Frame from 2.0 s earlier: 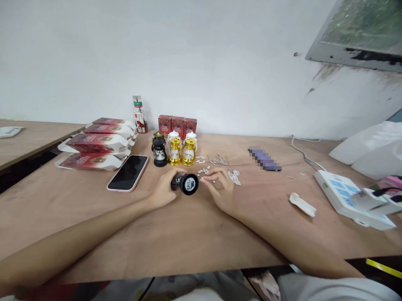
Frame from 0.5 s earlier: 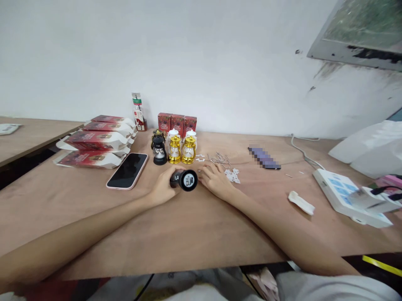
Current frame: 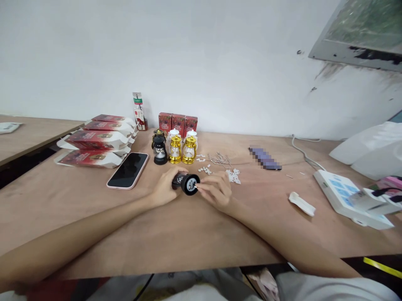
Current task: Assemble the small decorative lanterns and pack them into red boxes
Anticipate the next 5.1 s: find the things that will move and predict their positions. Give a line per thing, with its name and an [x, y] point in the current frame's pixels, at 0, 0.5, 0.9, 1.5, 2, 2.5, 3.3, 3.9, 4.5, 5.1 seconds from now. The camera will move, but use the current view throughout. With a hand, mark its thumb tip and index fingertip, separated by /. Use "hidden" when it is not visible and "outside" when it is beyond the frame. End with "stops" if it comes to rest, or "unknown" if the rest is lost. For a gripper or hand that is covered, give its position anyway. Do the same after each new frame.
black mini lantern: [187, 183] [187, 185] [187, 185] [181, 174] [182, 175] [182, 176] [182, 175] [182, 176] [182, 176] [187, 186]
small white battery cover: hidden hidden hidden hidden hidden hidden [197, 190] [205, 195] [203, 193] [195, 188]
silver button battery: [196, 186] [193, 189] [193, 188] [185, 174] [185, 176] [186, 176] [185, 175] [186, 176] [186, 176] hidden
left hand: [176, 188]/[187, 175] [175, 190]/[189, 176] [176, 190]/[188, 177] [182, 183]/[181, 169] [182, 183]/[181, 170] [182, 184]/[182, 170] [181, 183]/[182, 169] [181, 183]/[182, 170] [182, 184]/[183, 170] [175, 190]/[188, 177]
right hand: [200, 186]/[196, 187] [196, 189]/[192, 190] [195, 187]/[193, 190] [216, 172]/[209, 170] [225, 178]/[221, 179] [224, 175]/[218, 176] [196, 189]/[194, 187] [200, 202]/[192, 193] [199, 194]/[201, 194] [200, 186]/[199, 188]

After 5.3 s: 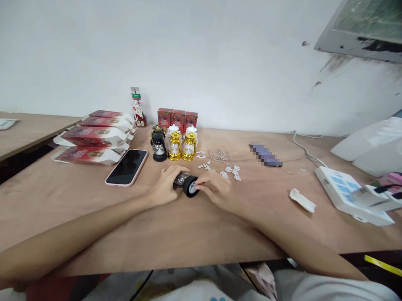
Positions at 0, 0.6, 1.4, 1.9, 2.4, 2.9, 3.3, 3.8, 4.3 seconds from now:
black mini lantern: [187, 184] [186, 189] [185, 188] [186, 188] [183, 180] [180, 176] stops
small white battery cover: [193, 187] [192, 195] [193, 194] [193, 195] [189, 182] [185, 177] stops
left hand: [174, 189]/[189, 175] [174, 191]/[188, 179] [175, 190]/[188, 178] [172, 193]/[188, 179] [175, 185]/[184, 171] [176, 182]/[181, 168] stops
right hand: [198, 185]/[195, 188] [191, 193]/[191, 187] [195, 194]/[190, 185] [211, 160]/[211, 161] [209, 161]/[211, 164] [194, 183]/[185, 181] [193, 182]/[185, 182] [197, 178]/[189, 183] [198, 179]/[188, 182]

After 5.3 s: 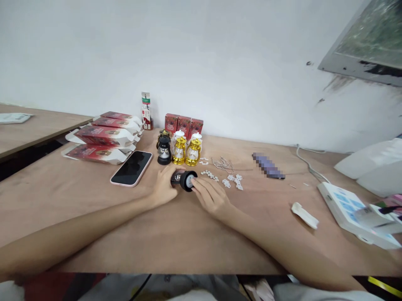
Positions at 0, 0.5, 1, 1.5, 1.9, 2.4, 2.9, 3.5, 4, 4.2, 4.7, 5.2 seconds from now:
black mini lantern: [184, 180] [184, 178] [183, 178] [177, 172] [177, 171] [171, 174] [167, 181] [175, 187] stops
small white battery cover: [190, 181] [190, 178] [188, 178] [175, 164] [174, 162] [164, 165] hidden hidden hidden hidden hidden hidden
thin wire lantern handle: hidden hidden hidden hidden [227, 161] [201, 180] [195, 195] [200, 193] stops
left hand: [173, 187]/[185, 173] [175, 186]/[185, 172] [190, 185]/[187, 169] [185, 173]/[180, 166] [182, 172]/[173, 160] [176, 173]/[167, 159] [168, 170]/[159, 174] [173, 176]/[166, 180] stops
right hand: [196, 188]/[190, 182] [195, 189]/[188, 184] [195, 192]/[186, 182] [218, 165]/[226, 153] [222, 163]/[227, 151] [198, 186]/[197, 170] [191, 204]/[189, 194] [191, 200]/[196, 179] [191, 201]/[197, 182] [192, 201]/[201, 183] [191, 200]/[199, 183] [191, 200]/[197, 182]

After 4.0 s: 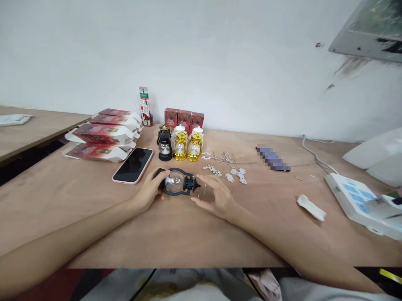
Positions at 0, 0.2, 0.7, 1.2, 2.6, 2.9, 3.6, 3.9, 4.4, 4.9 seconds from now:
black mini lantern: [177, 182] [177, 182] [177, 182] [177, 182] [178, 183] [179, 180] [195, 183] [204, 172] [203, 173] [201, 173]
thin wire lantern handle: [202, 189] [202, 189] [202, 189] [201, 188] [198, 186] [198, 183] [204, 177] hidden hidden hidden
left hand: [173, 170]/[169, 176] [174, 171]/[169, 175] [174, 171]/[169, 175] [174, 171]/[170, 175] [173, 171]/[169, 177] [177, 175]/[169, 173] [192, 194]/[188, 177] [200, 182]/[199, 175] [153, 152]/[156, 142] [134, 140]/[122, 126]
right hand: [193, 197]/[199, 177] [194, 196]/[202, 178] [194, 196]/[200, 179] [193, 195]/[198, 178] [195, 196]/[196, 175] [198, 189]/[197, 173] [202, 203]/[195, 200] [200, 193]/[191, 181] [202, 191]/[192, 182] [205, 196]/[196, 193]

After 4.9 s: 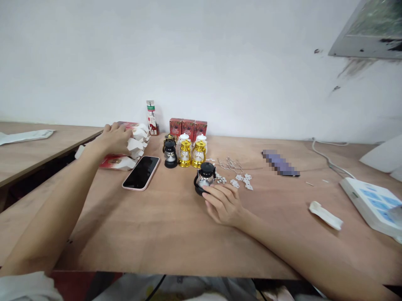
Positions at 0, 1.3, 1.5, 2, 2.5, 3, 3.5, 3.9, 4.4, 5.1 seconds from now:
red cardboard lantern box: [114, 147] [191, 130] [191, 140] [192, 140] [182, 131] [181, 138] [182, 141] [184, 144] [170, 132] [177, 156]
left hand: [142, 149]/[132, 137] [194, 153]/[184, 143] [197, 153]/[194, 147] [201, 165]/[199, 145] [190, 144]/[191, 123] [189, 145]/[191, 132] [190, 149]/[192, 133] [194, 156]/[191, 140] [172, 118]/[169, 100] [181, 162]/[182, 134]
right hand: [210, 202]/[201, 198] [215, 125]/[205, 132] [210, 135]/[200, 150] [211, 131]/[209, 155] [210, 127]/[201, 123] [192, 140]/[197, 137] [190, 141]/[197, 136] [185, 146]/[183, 129] [176, 160]/[168, 162] [205, 177]/[199, 176]

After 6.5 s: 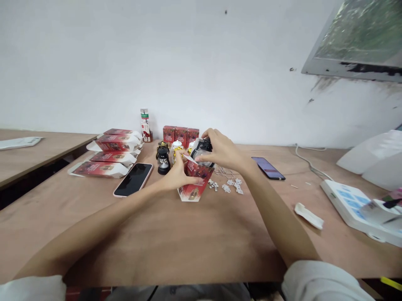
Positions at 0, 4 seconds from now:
red cardboard lantern box: [195, 179] [193, 138]
right hand: [196, 159]/[201, 142] [198, 141]/[191, 140]

